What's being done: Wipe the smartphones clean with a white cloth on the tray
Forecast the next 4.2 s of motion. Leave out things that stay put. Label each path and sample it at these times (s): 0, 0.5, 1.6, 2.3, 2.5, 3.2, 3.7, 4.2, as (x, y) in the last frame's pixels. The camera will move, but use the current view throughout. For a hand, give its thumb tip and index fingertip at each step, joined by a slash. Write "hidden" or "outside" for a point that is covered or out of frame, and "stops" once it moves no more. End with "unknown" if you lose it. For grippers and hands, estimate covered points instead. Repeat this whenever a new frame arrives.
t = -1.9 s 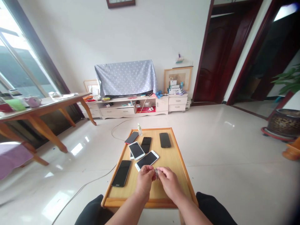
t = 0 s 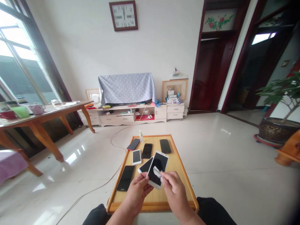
small white cloth: (157, 171) (152, 191) (163, 173) (135, 215) (145, 204) (180, 179) (167, 177) (150, 207)
white smartphone with exposed battery: (157, 169) (160, 169) (160, 183) (159, 172) (155, 173) (159, 178) (158, 175) (152, 170)
left hand: (150, 177)/(149, 177) (145, 194)/(149, 190) outside outside outside/(135, 220) outside/(142, 220) outside/(143, 218) outside/(132, 213)
right hand: (163, 181)/(160, 176) (158, 203)/(151, 195) (169, 187)/(166, 187) outside (156, 216)/(154, 218) (186, 193)/(181, 188) (174, 189)/(167, 180) (160, 223)/outside

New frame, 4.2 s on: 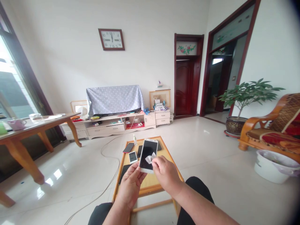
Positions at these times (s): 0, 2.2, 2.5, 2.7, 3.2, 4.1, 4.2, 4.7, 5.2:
small white cloth: (150, 159) (152, 154) (165, 143) (164, 144) (164, 145) (147, 167) (155, 147) (150, 150) (142, 153)
white smartphone with exposed battery: (149, 155) hidden (158, 162) (158, 162) (159, 165) (152, 160) (152, 167) (149, 168) (144, 168)
right hand: (156, 163)/(154, 166) (156, 159)/(154, 162) (167, 146)/(166, 148) (169, 142)/(168, 147) (170, 146)/(169, 151) (153, 170)/(151, 173) (159, 153)/(156, 156) (153, 151)/(151, 152) (147, 160)/(145, 162)

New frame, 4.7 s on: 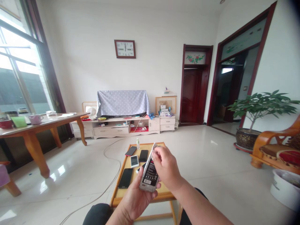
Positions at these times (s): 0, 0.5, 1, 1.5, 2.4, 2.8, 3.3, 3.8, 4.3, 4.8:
small white cloth: (153, 154) (145, 156) (145, 172) (150, 167) (158, 149) (157, 150) (159, 154) (154, 157) (156, 156) (155, 152)
white smartphone with exposed battery: (150, 172) (145, 172) (140, 164) (141, 164) (147, 170) (149, 172) (147, 172) (147, 171) (146, 171) (149, 175)
left hand: (145, 168)/(156, 168) (141, 168)/(152, 167) (134, 165)/(146, 163) (135, 166)/(144, 160) (140, 168)/(152, 168) (142, 170)/(153, 169) (141, 171)/(151, 169) (140, 171)/(149, 169) (140, 170)/(151, 169) (143, 171)/(153, 171)
right hand: (156, 155)/(153, 156) (148, 163)/(147, 166) (147, 178)/(144, 180) (152, 171)/(150, 172) (158, 152)/(159, 154) (157, 153)/(157, 155) (158, 157)/(158, 160) (155, 161)/(155, 163) (157, 160)/(156, 162) (156, 156)/(155, 158)

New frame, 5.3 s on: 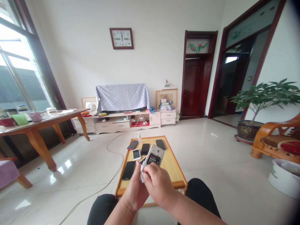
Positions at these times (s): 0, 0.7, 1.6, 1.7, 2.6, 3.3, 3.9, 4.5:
small white cloth: (142, 173) (151, 153) (146, 175) (146, 175) (149, 161) (165, 162) (173, 148) (176, 145)
white smartphone with exposed battery: (153, 161) (148, 167) (140, 159) (140, 159) (144, 163) (154, 149) (158, 143) (161, 141)
left hand: (141, 163)/(154, 164) (143, 163)/(152, 161) (132, 161)/(142, 158) (131, 161)/(142, 157) (137, 163)/(145, 160) unknown
right hand: (147, 171)/(146, 174) (153, 157)/(152, 159) (148, 178)/(148, 182) (148, 178)/(148, 182) (152, 164)/(150, 166) (168, 155)/(168, 159) (176, 144)/(175, 148) (179, 143)/(178, 146)

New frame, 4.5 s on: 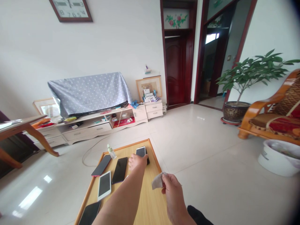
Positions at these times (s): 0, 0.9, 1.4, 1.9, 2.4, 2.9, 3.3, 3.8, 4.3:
small white cloth: (158, 181) (154, 184) (143, 198) (138, 207) (131, 211) (127, 211) (125, 206) (118, 206) outside
white smartphone with rose-gold back: (122, 199) (122, 199) (120, 197) (127, 206) (125, 220) (124, 219) (122, 220) (121, 223) (126, 214)
left hand: (146, 154)/(136, 156) (127, 166)/(124, 164) (115, 217)/(110, 203) outside/(114, 211) outside outside outside outside/(102, 224) outside/(102, 224)
right hand: (164, 175)/(163, 182) (160, 177)/(159, 181) (147, 190)/(148, 192) (141, 195)/(145, 191) (132, 217)/(130, 211) outside/(126, 213) outside/(124, 207) (114, 223)/(116, 207) outside/(108, 222)

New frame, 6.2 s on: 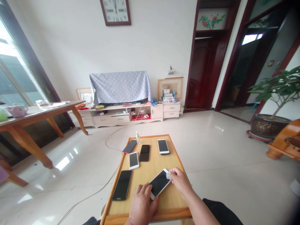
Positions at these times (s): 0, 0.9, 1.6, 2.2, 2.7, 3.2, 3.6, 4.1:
small white cloth: (169, 176) (150, 199) hidden hidden hidden hidden hidden hidden
white smartphone with rose-gold back: (159, 183) (158, 194) outside outside outside outside (134, 223) (141, 216)
left hand: (154, 196)/(154, 187) (146, 211)/(150, 218) outside outside outside outside outside outside
right hand: (169, 171)/(169, 175) (153, 212)/(151, 198) outside/(152, 210) outside/(151, 216) outside/(153, 206) outside/(150, 210) outside/(150, 203) outside/(135, 220)

